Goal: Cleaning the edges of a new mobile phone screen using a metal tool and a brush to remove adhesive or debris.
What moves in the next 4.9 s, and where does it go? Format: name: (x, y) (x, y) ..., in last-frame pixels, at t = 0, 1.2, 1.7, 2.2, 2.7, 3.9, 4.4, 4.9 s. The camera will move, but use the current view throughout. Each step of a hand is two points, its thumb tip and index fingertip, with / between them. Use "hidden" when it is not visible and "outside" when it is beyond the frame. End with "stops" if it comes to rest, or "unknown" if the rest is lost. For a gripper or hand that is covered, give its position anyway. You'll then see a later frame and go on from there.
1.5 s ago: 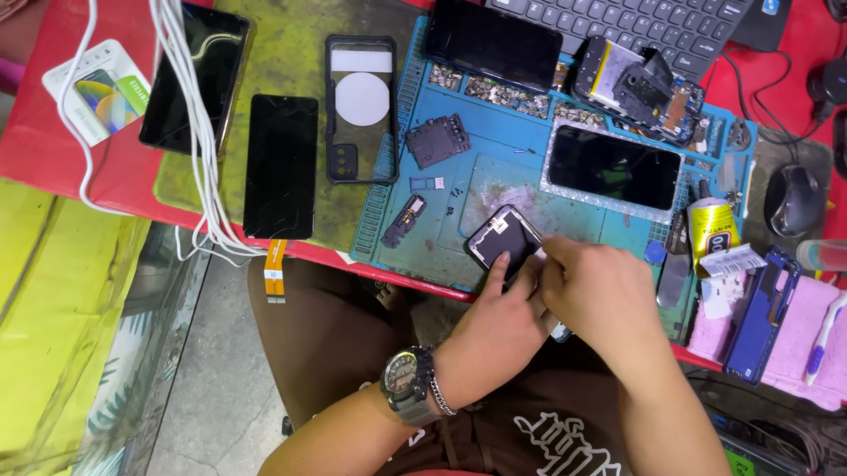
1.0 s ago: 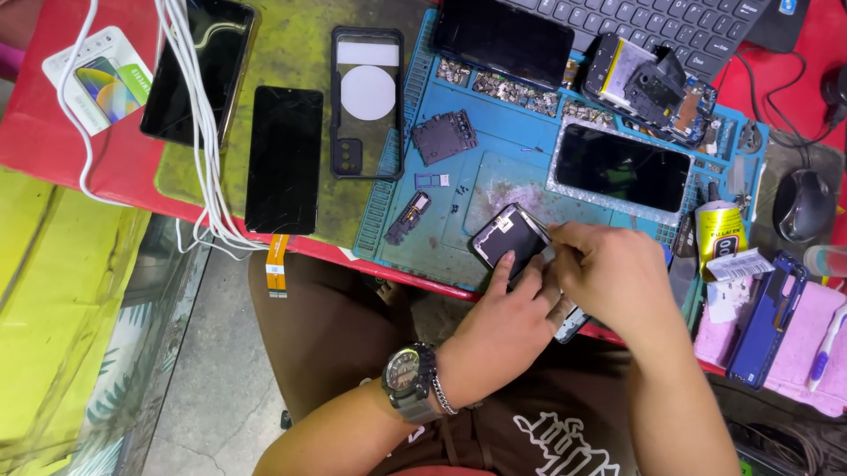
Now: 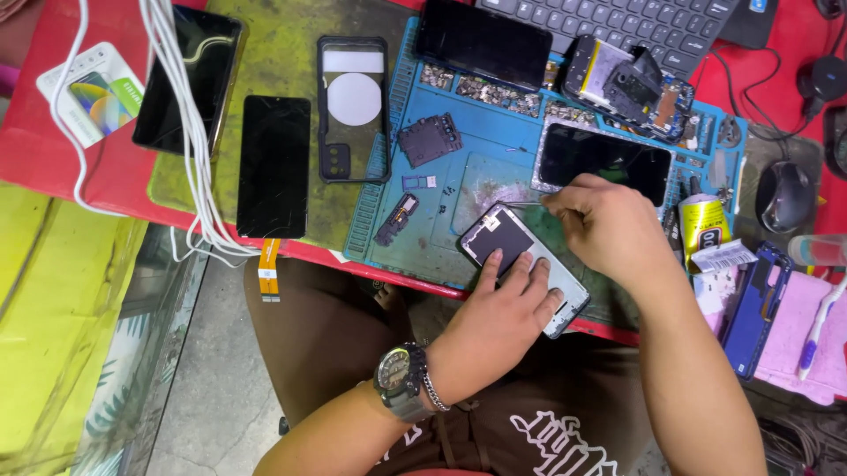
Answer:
phone frame with silver and black panel: (524, 270) (523, 269) (526, 270) (524, 270) (525, 270) (543, 275) (534, 276) (532, 277)
metal tweezers: (540, 204) (535, 189) (535, 197) (541, 192) (581, 240) (656, 274) stops
white and purple toothbrush: (819, 331) (819, 331) (819, 331) (819, 331) (819, 331) (802, 322) (554, 243) (544, 244)
left hand: (532, 321)/(557, 290) (529, 323)/(553, 295) (531, 321)/(556, 293) (529, 323)/(554, 294) (533, 320)/(558, 293) (520, 304)/(514, 262) (526, 303)/(519, 259) (528, 302)/(520, 258)
right hand: (573, 215)/(546, 209) (556, 186)/(550, 195) (551, 198)/(541, 207) (558, 192)/(551, 201) (565, 248)/(563, 234) (787, 349)/(804, 343) (567, 267)/(561, 254) (556, 267)/(547, 257)

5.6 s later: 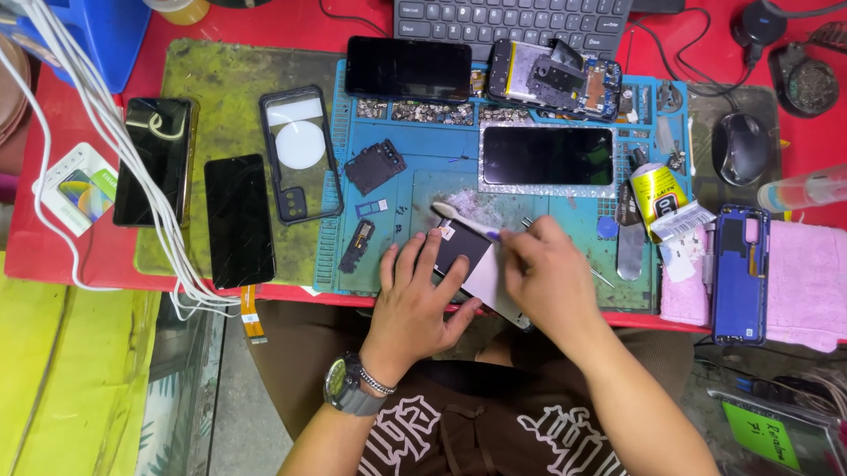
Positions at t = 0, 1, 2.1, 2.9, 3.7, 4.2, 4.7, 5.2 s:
phone frame with silver and black panel: (482, 274) (481, 272) (488, 272) (495, 272) (493, 271) (497, 272) (497, 275) (458, 271)
metal tweezers: (568, 251) (568, 251) (568, 251) (568, 251) (568, 251) (568, 251) (568, 251) (583, 287)
white and purple toothbrush: (486, 231) (478, 236) (516, 246) (605, 296) (585, 304) (833, 333) (815, 282) (815, 282)
left hand: (481, 299)/(466, 258) (482, 298)/(465, 257) (483, 300)/(466, 259) (480, 300)/(464, 263) (483, 301)/(466, 259) (472, 304)/(461, 241) (450, 288)/(483, 224) (430, 316)/(423, 230)
right hand: (507, 248)/(502, 248) (500, 253)/(496, 251) (543, 269)/(535, 264) (629, 337)/(631, 311) (607, 330)/(598, 317) (836, 369)/(843, 354) (637, 275)/(638, 258) (590, 308)/(591, 297)

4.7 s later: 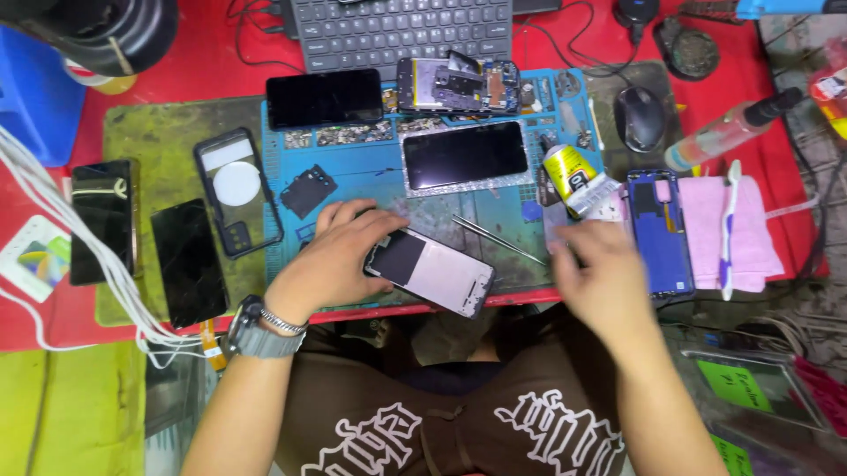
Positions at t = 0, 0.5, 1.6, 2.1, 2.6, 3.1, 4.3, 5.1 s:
phone frame with silver and black panel: (429, 271) (383, 272) (444, 328) (453, 334) (458, 335) (451, 334) (410, 313) (407, 308)
metal tweezers: (498, 239) (512, 269) (490, 303) (487, 303) (487, 304) (490, 299) (480, 283) (489, 286)
left hand: (388, 290)/(407, 226) (366, 319)/(341, 239) (466, 375)/(432, 362) (477, 377)/(452, 381) (460, 390)/(461, 388) (478, 377)/(445, 375) (427, 361)/(375, 326) (419, 357)/(369, 321)
right hand: (556, 249)/(555, 233) (521, 287)/(522, 277) (507, 331)/(498, 304) (503, 335)/(492, 306) (501, 341)/(491, 307) (508, 327)/(496, 304) (507, 307)/(486, 289) (515, 310)/(496, 292)

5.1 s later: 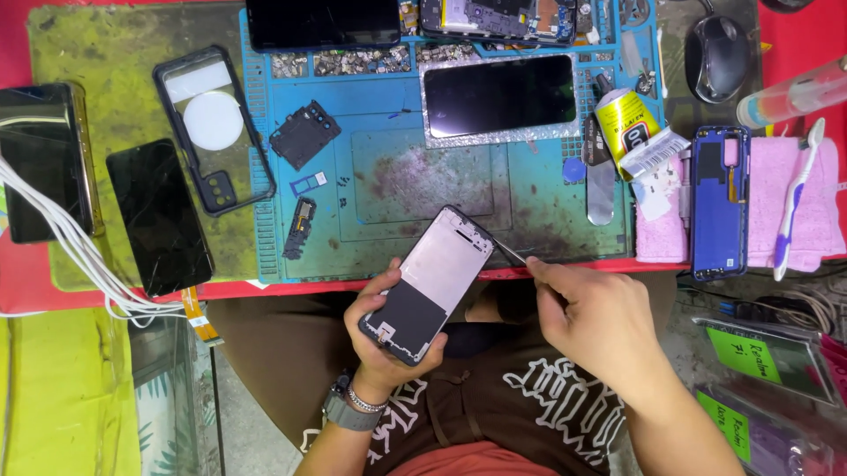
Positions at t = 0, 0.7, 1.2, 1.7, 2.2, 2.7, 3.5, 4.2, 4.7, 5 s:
phone frame with silver and black panel: (427, 284) (425, 283) (424, 283) (422, 284) (420, 283) (421, 283) (423, 284) (444, 305) (451, 287) (409, 279)
metal tweezers: (521, 259) (524, 259) (512, 253) (504, 249) (483, 235) (479, 228) (489, 187) (560, 260) (567, 297) (533, 290)
left hand: (441, 340)/(383, 300) (446, 332)/(380, 296) (444, 332)/(379, 296) (443, 334)/(377, 298) (442, 334)/(377, 297) (442, 335)/(378, 296) (442, 334)/(376, 294) (400, 375)/(397, 294) (460, 308)/(458, 283) (423, 283)/(406, 253)
right hand: (552, 289)/(528, 266) (554, 285)/(534, 272) (539, 282)/(521, 271) (524, 276)/(521, 269) (500, 257)/(495, 250) (493, 251)/(499, 256) (514, 184)/(496, 183) (572, 278)/(558, 256) (580, 325)/(573, 294) (540, 310)/(537, 286)

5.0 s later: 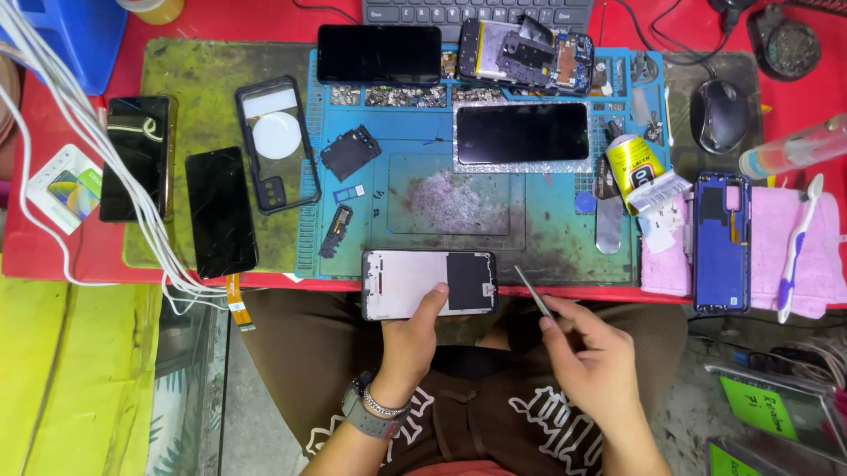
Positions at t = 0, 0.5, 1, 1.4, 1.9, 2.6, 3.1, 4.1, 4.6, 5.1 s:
phone frame with silver and black panel: (429, 284) (430, 300) (432, 302) (432, 305) (432, 304) (433, 304) (434, 304) (433, 303) (431, 298) (437, 304)
metal tweezers: (541, 304) (518, 309) (516, 307) (514, 305) (512, 302) (512, 298) (512, 298) (508, 286) stops
left hand: (441, 288)/(428, 261) (449, 302)/(436, 280) (451, 305)/(444, 283) (453, 307)/(444, 284) (453, 303)/(456, 287) (453, 301)/(456, 285) (453, 301)/(456, 286) (452, 300)/(455, 284) (448, 296)/(452, 282) (460, 304)/(443, 279)
right hand: (547, 323)/(546, 300) (531, 332)/(522, 306) (529, 330)/(519, 309) (527, 331)/(519, 307) (521, 332)/(517, 304) (518, 331)/(516, 299) (517, 332)/(517, 301) (513, 317)/(512, 287) (512, 317)/(514, 284) (516, 318)/(518, 295)

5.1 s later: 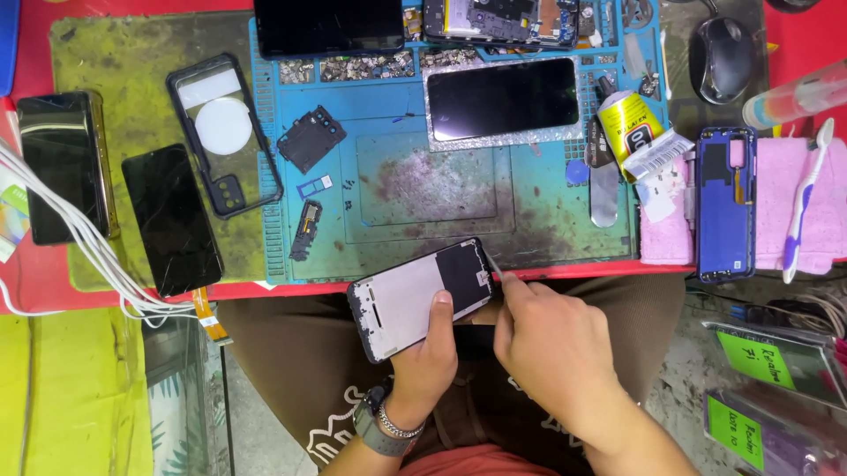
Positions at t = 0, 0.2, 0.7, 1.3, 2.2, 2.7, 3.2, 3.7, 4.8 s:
phone frame with silver and black panel: (422, 300) (421, 300) (417, 295) (414, 292) (411, 284) (425, 283) (438, 228) stops
metal tweezers: (500, 272) (501, 271) (498, 273) (502, 263) (509, 236) (533, 275) (531, 274) (528, 269) (525, 264)
left hand: (446, 298)/(426, 272) (447, 300)/(429, 273) (439, 294)/(439, 272) (428, 292)/(420, 265) (423, 286)/(407, 258) (441, 294)/(428, 260) (441, 230)/(428, 212) (440, 225)/(427, 221) (437, 224)/(426, 232)
right hand: (507, 308)/(508, 282) (511, 302)/(508, 280) (505, 312)/(506, 278) (523, 289)/(507, 272) (540, 244)/(514, 239) (569, 301)/(540, 281) (554, 309)/(537, 283) (550, 306)/(538, 277) (537, 285)/(539, 286)

